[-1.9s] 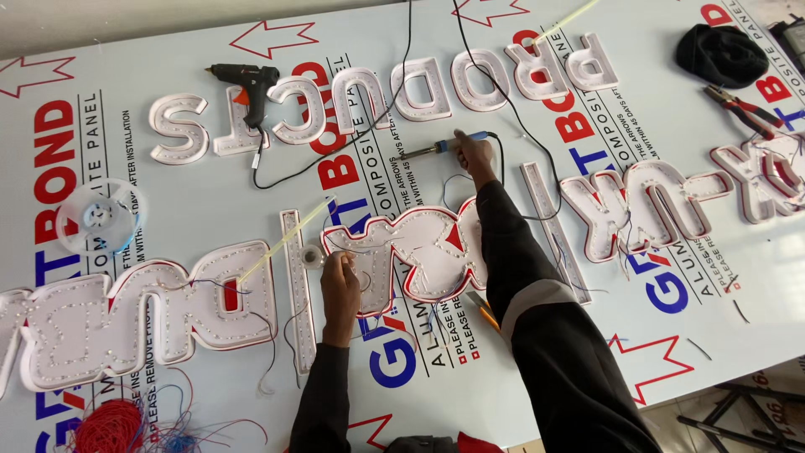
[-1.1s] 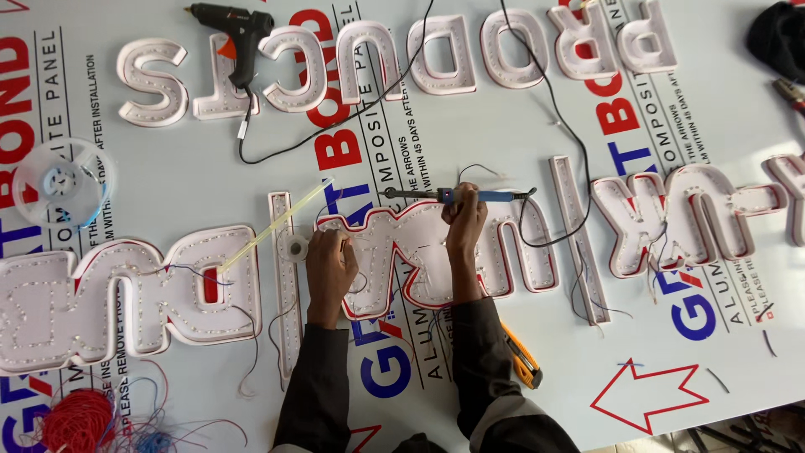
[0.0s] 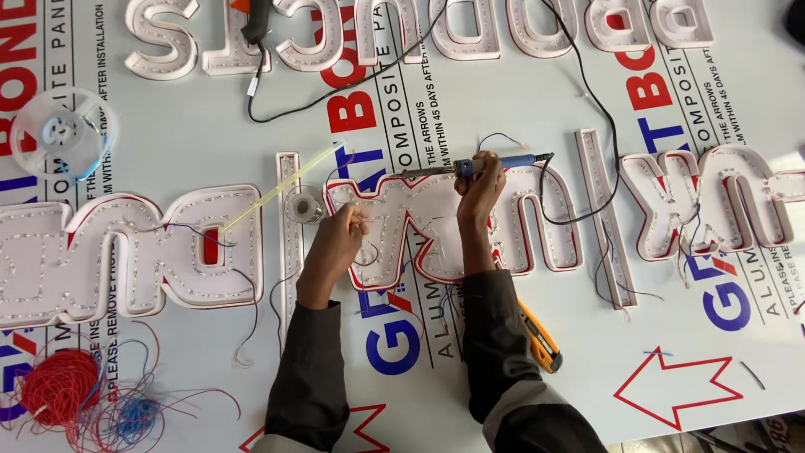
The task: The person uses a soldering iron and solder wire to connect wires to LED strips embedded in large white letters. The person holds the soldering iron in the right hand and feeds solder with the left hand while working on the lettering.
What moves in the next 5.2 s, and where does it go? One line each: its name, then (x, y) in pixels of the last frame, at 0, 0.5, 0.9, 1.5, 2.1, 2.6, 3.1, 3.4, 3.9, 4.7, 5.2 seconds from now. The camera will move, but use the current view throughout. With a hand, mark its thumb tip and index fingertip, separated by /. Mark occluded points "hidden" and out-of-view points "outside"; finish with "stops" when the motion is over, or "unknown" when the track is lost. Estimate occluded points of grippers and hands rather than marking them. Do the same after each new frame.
blue-handled soldering iron: (468, 167) (458, 170) (455, 173) (443, 177) (439, 174) stops
thin solder wire: (372, 229) (375, 195) (374, 209) (371, 201) stops
left hand: (356, 229)/(368, 220) (366, 197)/(369, 192) (377, 214)/(369, 210) (365, 205)/(363, 204) stops
right hand: (489, 152)/(475, 158) (468, 152)/(462, 162) (468, 155)/(459, 166) (453, 158)/(446, 168) (443, 159)/(439, 169) stops

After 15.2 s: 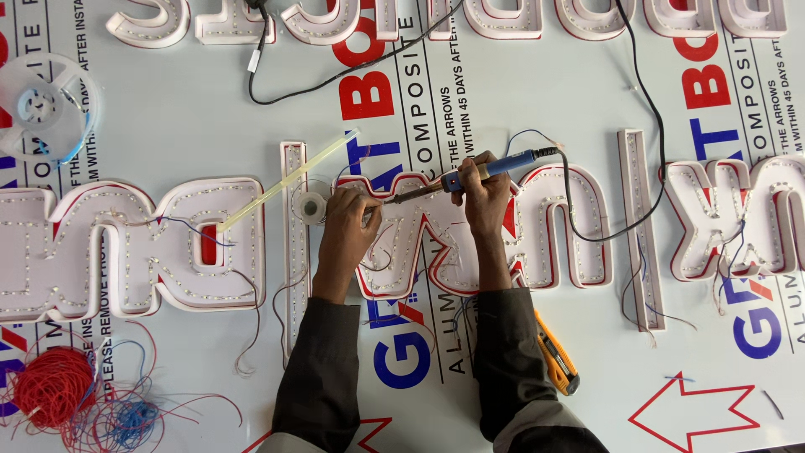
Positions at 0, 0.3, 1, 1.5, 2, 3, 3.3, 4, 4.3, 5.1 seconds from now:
thin solder wire: (382, 204) (382, 203) (381, 201) (380, 203) (382, 203) (380, 199) (383, 198) (389, 217) stops
left hand: (379, 207)/(380, 206) (378, 208)/(380, 206) (374, 205)/(376, 201) (374, 207)/(378, 202) (376, 209)/(378, 204) (374, 205)/(377, 202) (374, 205)/(375, 202) (385, 222)/(382, 218) stops
right hand: (465, 160)/(460, 170) (468, 159)/(462, 170) (465, 157)/(462, 169) (466, 159)/(461, 170) (467, 159)/(460, 169) (480, 158)/(471, 169) (486, 157)/(475, 168) (473, 162)/(466, 172) stops

